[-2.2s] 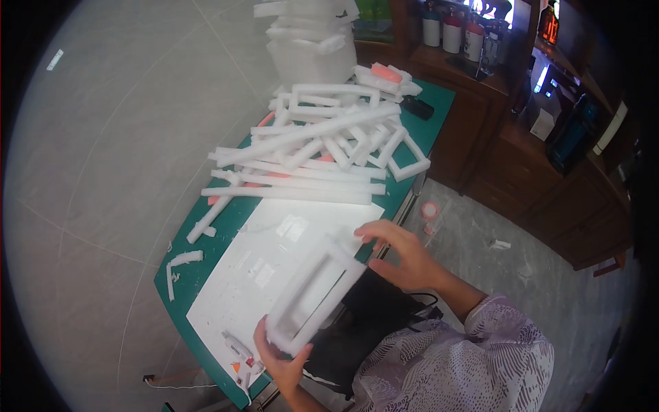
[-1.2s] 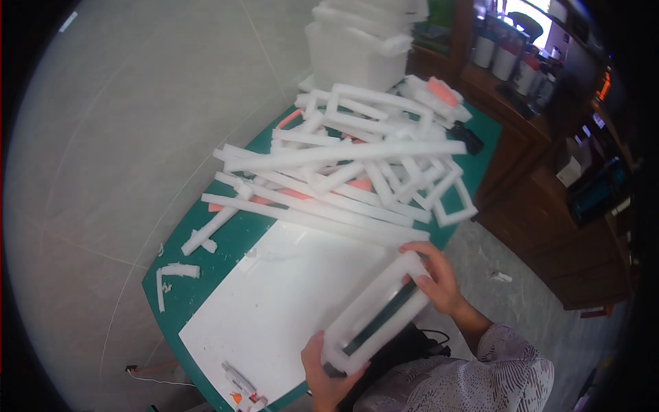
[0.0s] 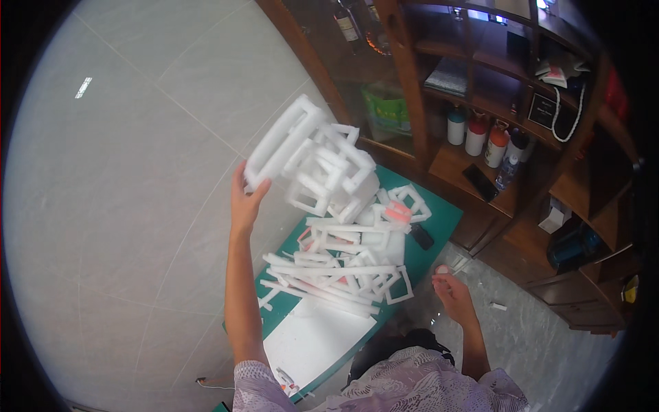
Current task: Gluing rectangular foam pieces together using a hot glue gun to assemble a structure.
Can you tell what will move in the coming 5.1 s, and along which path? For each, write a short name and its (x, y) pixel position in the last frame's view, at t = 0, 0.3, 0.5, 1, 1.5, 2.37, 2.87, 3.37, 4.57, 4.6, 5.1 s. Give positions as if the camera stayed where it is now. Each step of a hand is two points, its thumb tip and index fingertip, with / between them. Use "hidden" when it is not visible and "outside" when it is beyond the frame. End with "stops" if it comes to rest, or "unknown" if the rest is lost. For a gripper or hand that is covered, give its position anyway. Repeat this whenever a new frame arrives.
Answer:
white rectangular foam frame: (282, 142) (310, 135) (313, 182) stops
long white foam strip: (335, 271) (335, 271) (335, 271) (335, 271) (324, 271) (273, 346) (319, 351) (321, 322) (324, 321) (325, 319) (313, 325)
left hand: (270, 182)/(244, 162) (293, 166)/(264, 147) (295, 167)/(263, 145) (259, 257)/(254, 252) (339, 362)/(338, 359) (334, 340)/(325, 333) (329, 379)/(316, 374) (306, 399)/(295, 398) (330, 394)/(324, 392) (329, 394)/(323, 392) (330, 401)/(324, 399)
right hand: (435, 286)/(434, 279) (441, 292)/(441, 285) (443, 294)/(442, 285) (429, 296)/(428, 284) (386, 271)/(378, 255) (361, 343)/(351, 334) (327, 313)/(321, 307) (354, 283)/(352, 278) (351, 302)/(349, 295) (349, 302)/(346, 295) (340, 313)/(343, 312)

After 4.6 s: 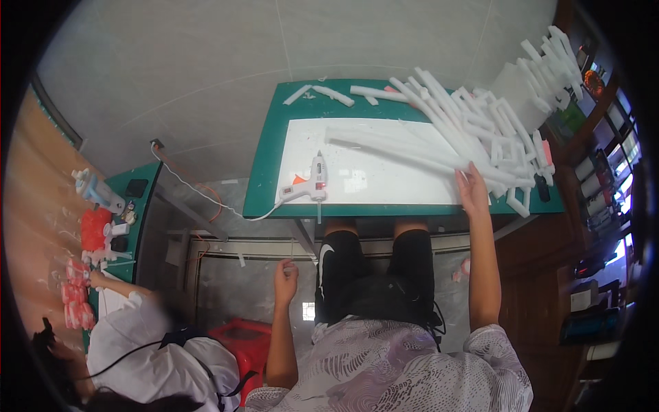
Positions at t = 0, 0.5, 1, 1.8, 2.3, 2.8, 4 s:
long white foam strip: (430, 159) (409, 155) (412, 162) (399, 146) (377, 156) (381, 158) (385, 157)
white hot glue gun: (313, 182) (313, 182) (313, 182) (293, 188) (332, 185) (362, 185) (369, 183)
left hand: (293, 270)/(288, 262) (289, 279)/(284, 271) (273, 203)/(274, 185) (275, 214)/(273, 193) (306, 208)/(309, 180) (341, 207)/(346, 189) (346, 205)/(353, 181)
right hand: (472, 165)/(467, 161) (447, 169)/(444, 174) (425, 174)/(426, 164) (418, 163)/(412, 147) (395, 174)/(394, 154) (399, 178)/(397, 164) (404, 179)/(402, 161)

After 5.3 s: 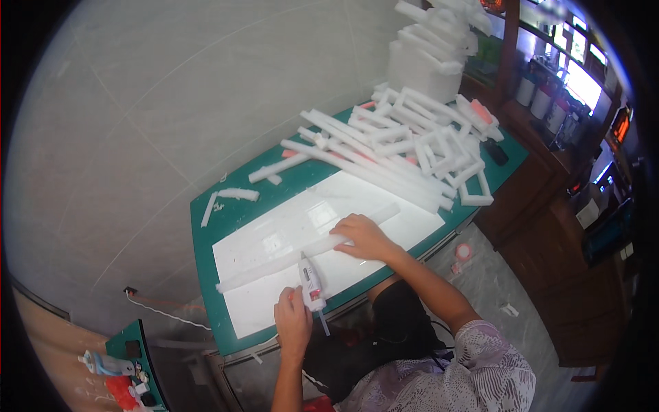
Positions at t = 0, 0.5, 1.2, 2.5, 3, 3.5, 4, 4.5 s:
left hand: (303, 308)/(298, 289) (301, 307)/(298, 289) (303, 309)/(299, 290) (303, 303)/(300, 294) (301, 300)/(299, 294) (299, 300)/(298, 294) (304, 295)/(303, 294) (302, 294)/(301, 293)
right hand: (338, 249)/(335, 235) (339, 249)/(334, 233) (339, 248)/(334, 231) (346, 244)/(339, 231) (345, 247)/(338, 229) (384, 251)/(382, 236) (396, 230)/(394, 211) (396, 230)/(393, 212)

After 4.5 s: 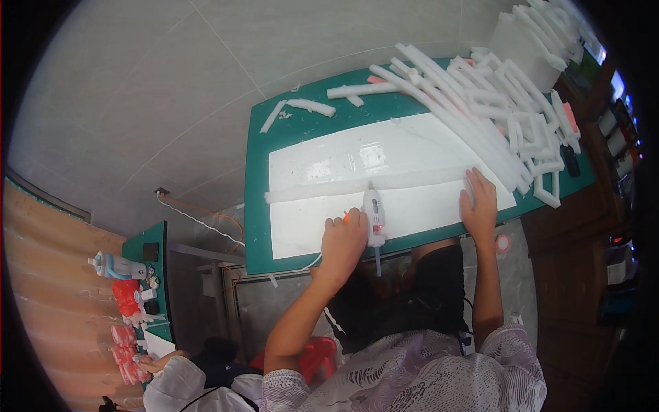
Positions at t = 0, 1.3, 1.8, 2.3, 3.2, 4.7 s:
white hot glue gun: (374, 217) (372, 215) (374, 215) (374, 219) (372, 217) (356, 230)
left hand: (355, 227)/(355, 226) (350, 232)/(354, 222) (353, 230)/(357, 221) (352, 237)/(356, 226) (353, 235)/(355, 226) (354, 246)/(351, 236)
right hand: (467, 193)/(470, 173) (459, 185)/(461, 167) (411, 187)/(406, 174) (409, 187)/(405, 175) (410, 186)/(404, 174) (411, 192)/(407, 181)

